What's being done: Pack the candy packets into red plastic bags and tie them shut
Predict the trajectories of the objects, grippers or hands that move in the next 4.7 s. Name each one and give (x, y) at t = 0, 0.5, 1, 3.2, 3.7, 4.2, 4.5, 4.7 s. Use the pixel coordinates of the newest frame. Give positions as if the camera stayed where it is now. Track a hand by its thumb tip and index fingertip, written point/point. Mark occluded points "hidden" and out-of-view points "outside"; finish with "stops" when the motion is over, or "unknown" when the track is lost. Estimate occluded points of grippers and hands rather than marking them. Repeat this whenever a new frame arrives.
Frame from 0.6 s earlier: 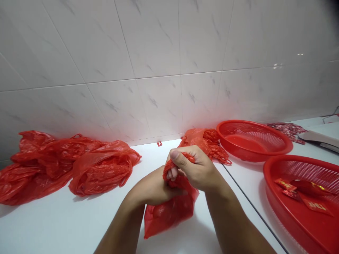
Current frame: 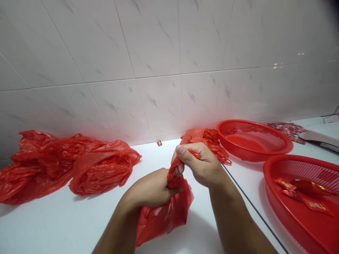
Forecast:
red plastic bag: (165, 212) (159, 218) (155, 223) hidden hidden hidden hidden hidden
red bag stuffed with plastic bags: (103, 169) (103, 169) (103, 169) (103, 169) (111, 165) (139, 157) (136, 155) (136, 155)
left hand: (174, 191)/(172, 193) (167, 204)/(166, 207) (164, 205)/(178, 216) (89, 207)/(90, 201) (129, 174)/(127, 168) (151, 173)/(150, 167) (146, 173)/(147, 163) (154, 185)/(160, 175)
right hand: (175, 149)/(180, 175) (188, 136)/(186, 151) (164, 164)/(168, 173) (171, 161)/(172, 167) (170, 161)/(172, 169) (162, 178)/(160, 169) (164, 174)/(163, 170) (164, 165)/(164, 166)

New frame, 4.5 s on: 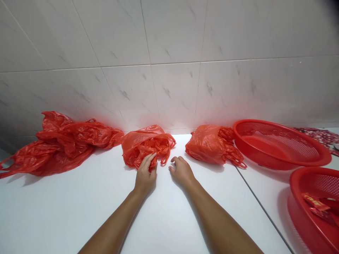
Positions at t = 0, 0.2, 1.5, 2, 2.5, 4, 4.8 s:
red plastic bag: (151, 159) (157, 163) (170, 177) (167, 185) (183, 176) (178, 169) (183, 178)
left hand: (154, 164)/(156, 154) (162, 178)/(170, 168) (161, 168)/(159, 162) (159, 174)/(155, 176) unknown
right hand: (171, 167)/(171, 163) (172, 158)/(172, 159) (178, 174)/(174, 165) (176, 176)/(178, 166) (204, 167)/(200, 165) (208, 158)/(203, 157) unknown

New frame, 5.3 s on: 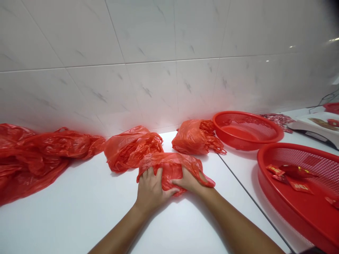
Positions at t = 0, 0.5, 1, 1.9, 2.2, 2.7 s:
red plastic bag: (172, 173) (177, 183) (174, 183) (174, 184) (171, 189) (174, 190)
left hand: (175, 187)/(161, 172) (165, 193)/(169, 176) (169, 192)/(166, 171) (170, 198)/(169, 174) (157, 205)/(167, 184) (168, 208)/(173, 186)
right hand: (173, 179)/(173, 167) (187, 189)/(185, 177) (180, 189)/(174, 178) (183, 183)/(177, 175) (187, 202)/(175, 170) (195, 204)/(178, 165)

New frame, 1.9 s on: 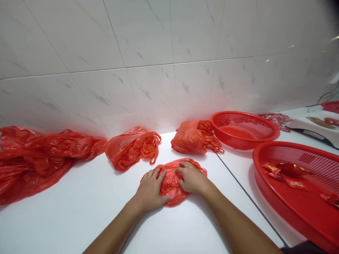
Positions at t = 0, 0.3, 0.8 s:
left hand: (168, 196)/(168, 173) (156, 202)/(166, 182) (167, 205)/(172, 184)
right hand: (181, 181)/(176, 174) (185, 199)/(174, 169) (193, 201)/(177, 164)

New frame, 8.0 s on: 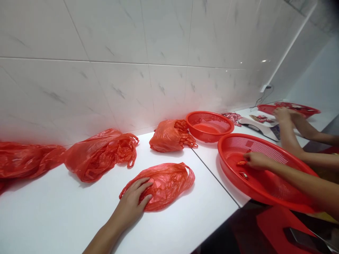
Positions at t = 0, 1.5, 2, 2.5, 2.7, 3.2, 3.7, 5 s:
red plastic bag: (162, 186) (161, 185) (164, 186) (162, 188) (160, 188) (155, 189) stops
bunch of red candy packets: (245, 164) (242, 170) (220, 168) (189, 165) (173, 164) (163, 172) (158, 185) (155, 187)
right hand: (247, 163)/(250, 164) (246, 174)/(244, 173) unknown

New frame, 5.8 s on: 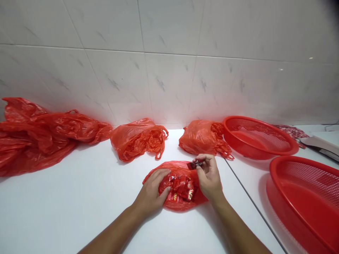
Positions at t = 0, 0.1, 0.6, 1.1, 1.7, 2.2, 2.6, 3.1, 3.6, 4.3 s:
red plastic bag: (179, 187) (179, 186) (178, 184) (176, 187) (176, 181) (181, 178) (182, 170) (196, 193) (197, 178) (187, 179)
bunch of red candy packets: (180, 186) (180, 186) (180, 186) (179, 181) (171, 179) hidden hidden hidden hidden hidden
left hand: (167, 186)/(170, 172) (166, 185)/(169, 170) (157, 177)/(156, 164) (135, 170)/(131, 171) (145, 187)/(161, 166) (166, 142)/(165, 150) unknown
right hand: (198, 167)/(199, 160) (193, 170)/(192, 164) (203, 172)/(204, 154) (222, 169)/(229, 179) (206, 160)/(211, 141) (208, 132)/(202, 128) (208, 131)/(200, 126) (171, 169)/(180, 170) (187, 133)/(182, 152) (195, 154)/(191, 150)

